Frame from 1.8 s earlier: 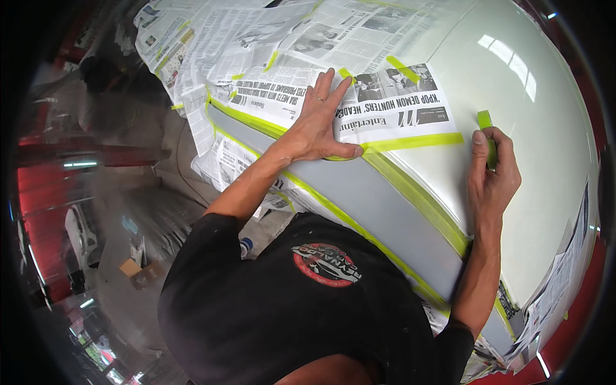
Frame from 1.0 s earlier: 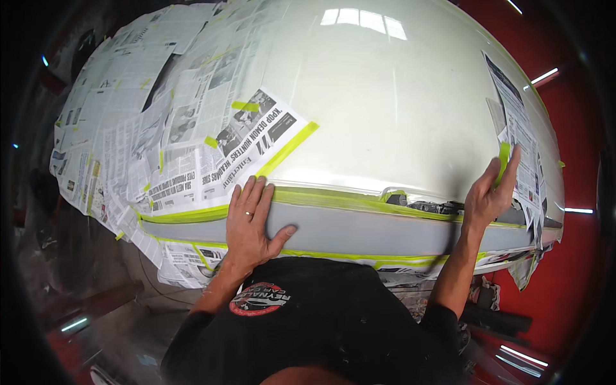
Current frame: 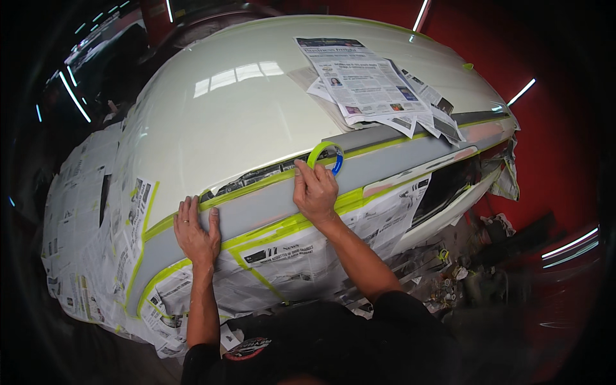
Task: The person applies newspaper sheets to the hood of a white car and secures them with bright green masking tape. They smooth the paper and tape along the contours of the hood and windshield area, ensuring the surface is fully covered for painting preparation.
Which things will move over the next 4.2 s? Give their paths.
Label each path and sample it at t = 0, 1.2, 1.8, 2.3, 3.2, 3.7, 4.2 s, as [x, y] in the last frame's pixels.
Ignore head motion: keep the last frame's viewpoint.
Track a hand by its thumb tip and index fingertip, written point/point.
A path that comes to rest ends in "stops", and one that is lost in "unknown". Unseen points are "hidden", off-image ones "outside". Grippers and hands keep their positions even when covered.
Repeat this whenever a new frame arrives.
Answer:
green masking tape roll: [326, 159] [376, 154] [344, 235] [349, 254] hidden hidden [549, 140]
Business Insight newspaper sheet: [358, 79] [361, 120] [334, 192] [339, 187] [281, 219] [285, 222] [309, 68]
left hand: [207, 213]/[191, 200] [290, 237]/[261, 210] [315, 273]/[312, 265] [320, 273]/[315, 254] [109, 199]/[104, 186] [116, 175]/[111, 163] unknown
right hand: [300, 173]/[300, 162] [359, 156]/[352, 159] [325, 262]/[319, 239] [339, 284]/[335, 265] [399, 65]/[403, 62] [391, 90]/[400, 97] [515, 124]/[527, 118]

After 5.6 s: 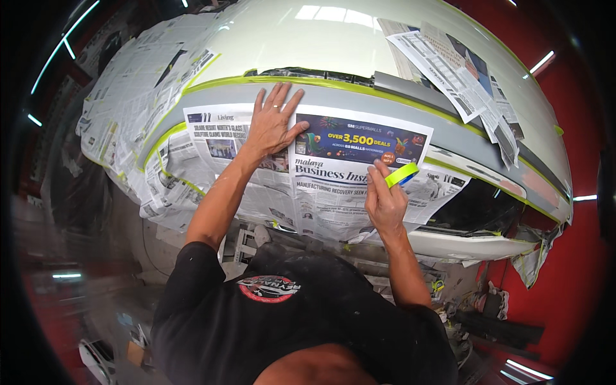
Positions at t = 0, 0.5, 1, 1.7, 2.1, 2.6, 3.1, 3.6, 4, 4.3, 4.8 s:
green masking tape roll: [401, 176] [391, 111] [395, 108] [293, 100] [294, 96] [301, 98] [310, 106] [323, 103] [327, 101] [324, 101] [319, 103]
Business Insight newspaper sheet: [296, 168] [300, 174] [294, 169] [299, 168] [293, 173] [293, 173] [282, 176] [287, 182] [286, 181] [296, 179] [296, 179]
left hand: [309, 124]/[300, 92] [307, 111]/[311, 88] [298, 108]/[271, 87] [281, 112]/[260, 96] [296, 114]/[283, 101] [227, 111]/[230, 112] [210, 111]/[201, 109] [198, 123]/[177, 119] [198, 126]/[184, 123] [246, 135]/[258, 135] [221, 103]/[235, 94]
right hand: [371, 179]/[373, 169] [348, 115]/[354, 105] [355, 113]/[366, 114] [292, 105]/[298, 74] [287, 107]/[292, 78] [304, 93]/[311, 91] [313, 101]/[323, 103] [317, 95]/[330, 102] [323, 93]/[329, 95] [315, 98]/[334, 101] [317, 98]/[327, 97]

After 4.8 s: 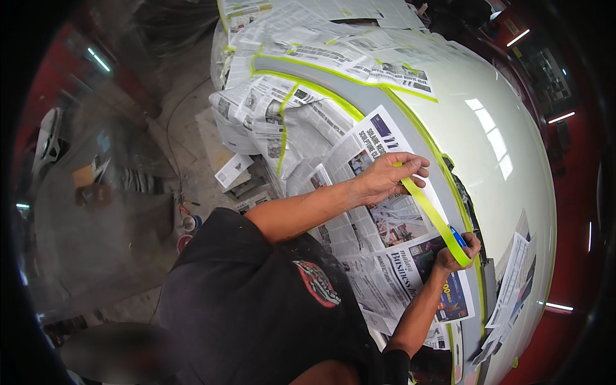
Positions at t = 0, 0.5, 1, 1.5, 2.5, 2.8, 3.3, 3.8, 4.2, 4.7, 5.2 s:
green masking tape roll: [457, 245] [455, 240] [453, 238] [454, 240] [451, 233] [448, 228] [443, 221] [444, 220] [446, 222] [448, 220] hidden
left hand: [419, 165]/[427, 164] [379, 163]/[383, 159] [396, 189]/[393, 178] [392, 167]/[393, 161] [387, 204]/[383, 195] [391, 137]/[391, 134] [387, 105]/[385, 93] [386, 105]/[382, 95] [383, 105]/[379, 94] [407, 164]/[400, 127] [418, 181]/[401, 123]
right hand: [464, 251]/[461, 242] [467, 244]/[463, 234] [463, 240]/[462, 232] [465, 239]/[464, 233] [466, 233]/[461, 234] [458, 230]/[456, 235] [449, 225]/[458, 229] [457, 219]/[470, 217] [458, 225]/[466, 220] [458, 221]/[466, 216] [452, 243]/[454, 229]

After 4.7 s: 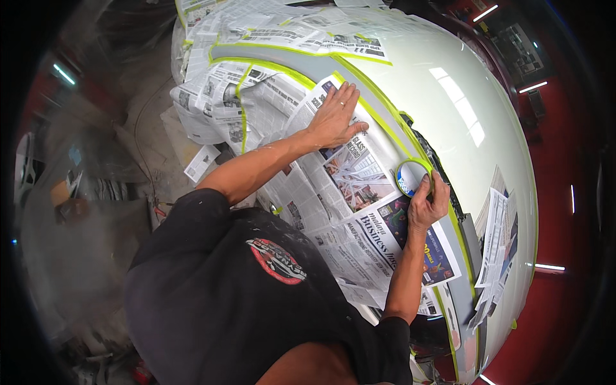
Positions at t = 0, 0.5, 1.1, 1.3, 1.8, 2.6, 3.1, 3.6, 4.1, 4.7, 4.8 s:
green masking tape roll: [415, 178] hidden hidden hidden hidden hidden hidden hidden hidden [365, 290] [362, 285]
Business Insight newspaper sheet: [346, 218] [346, 218] [346, 218] [346, 218] [346, 218] [346, 218] [369, 231] [381, 294] [338, 245] [314, 172] [315, 172]
left hand: [365, 128]/[355, 93] [379, 143]/[355, 89] [381, 152]/[370, 107] [398, 208]/[411, 180] [397, 212]/[404, 171] [420, 271]/[442, 250] [456, 309]/[457, 305] [517, 355]/[521, 347] [490, 203]/[510, 192] [434, 140]/[451, 132] [435, 142]/[452, 134]
right hand: [426, 178]/[433, 172] [422, 200]/[422, 185] [414, 199]/[417, 193] [409, 199]/[415, 189] [449, 291]/[451, 290] [448, 280]/[446, 282] [463, 313]/[464, 313] unknown

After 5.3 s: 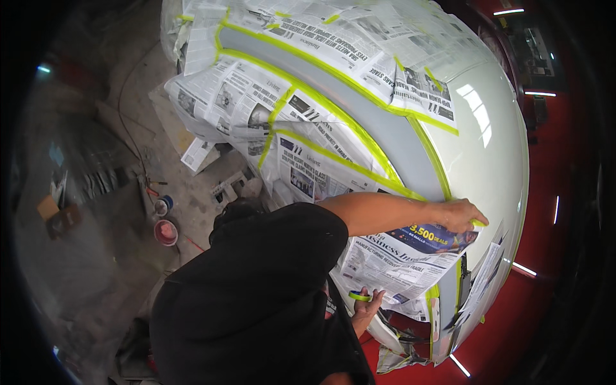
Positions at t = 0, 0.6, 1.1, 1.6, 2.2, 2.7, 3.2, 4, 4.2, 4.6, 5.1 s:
green masking tape roll: [360, 296] [367, 288] [376, 279] [460, 288] hidden hidden hidden [456, 286] stops
Business Insight newspaper sheet: [351, 226] [394, 254] [535, 229] [487, 198] [461, 178] [480, 185] [473, 180] [472, 169] [474, 170] [473, 180] [483, 195]
left hand: [469, 234]/[484, 231] [540, 327]/[556, 324] [529, 63]/[515, 31] [426, 85]/[407, 55] [404, 65]/[381, 41] [401, 66]/[388, 47] [370, 78]/[344, 48] [362, 75]/[364, 47] [370, 84]/[374, 71] [404, 151]/[397, 139] [416, 195]/[425, 181]
right hand: [383, 292]/[374, 290] [363, 286]/[356, 284] [401, 304]/[402, 277] [463, 276]/[471, 279] [410, 286]/[398, 283] [446, 302]/[444, 297] [457, 285]/[450, 284] [448, 280]/[446, 279] [447, 279]/[445, 278] [446, 281]/[444, 281] [442, 283]/[444, 280]

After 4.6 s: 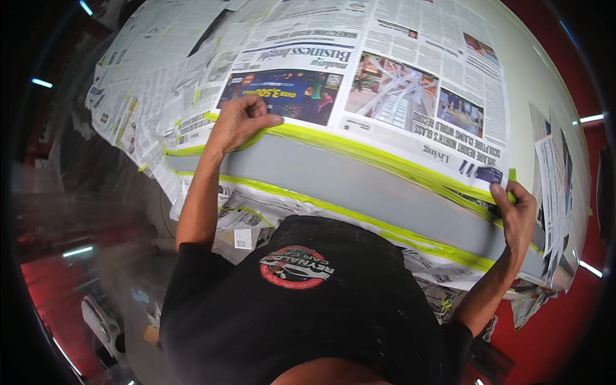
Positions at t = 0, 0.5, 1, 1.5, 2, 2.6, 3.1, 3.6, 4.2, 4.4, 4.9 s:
green masking tape roll: [512, 183] [509, 185] [513, 196] [511, 198] [533, 208] [441, 126] [406, 109] [360, 99] [252, 95] [242, 96] [343, 51]
Business Insight newspaper sheet: [356, 56] [361, 48] [365, 43] [359, 43] [366, 51] [365, 52] [363, 49] [365, 52] [367, 44] stops
left hand: [278, 121]/[260, 122] [325, 138]/[310, 119] [404, 169]/[394, 145] [446, 183]/[435, 158] [452, 170]/[448, 125] [219, 97]/[221, 109] [202, 96]/[207, 107] [223, 107]/[220, 115] [230, 118]/[201, 117] [231, 119]/[206, 116] [247, 89]/[236, 74]
right hand: [494, 185]/[494, 187] [487, 194]/[490, 186] [486, 201]/[491, 191] [480, 199]/[488, 190] [529, 196]/[538, 182] [419, 162]/[426, 153] [395, 151]/[374, 130] [376, 140]/[335, 128] [258, 122]/[247, 117] [244, 119]/[233, 113] [326, 81]/[314, 29]

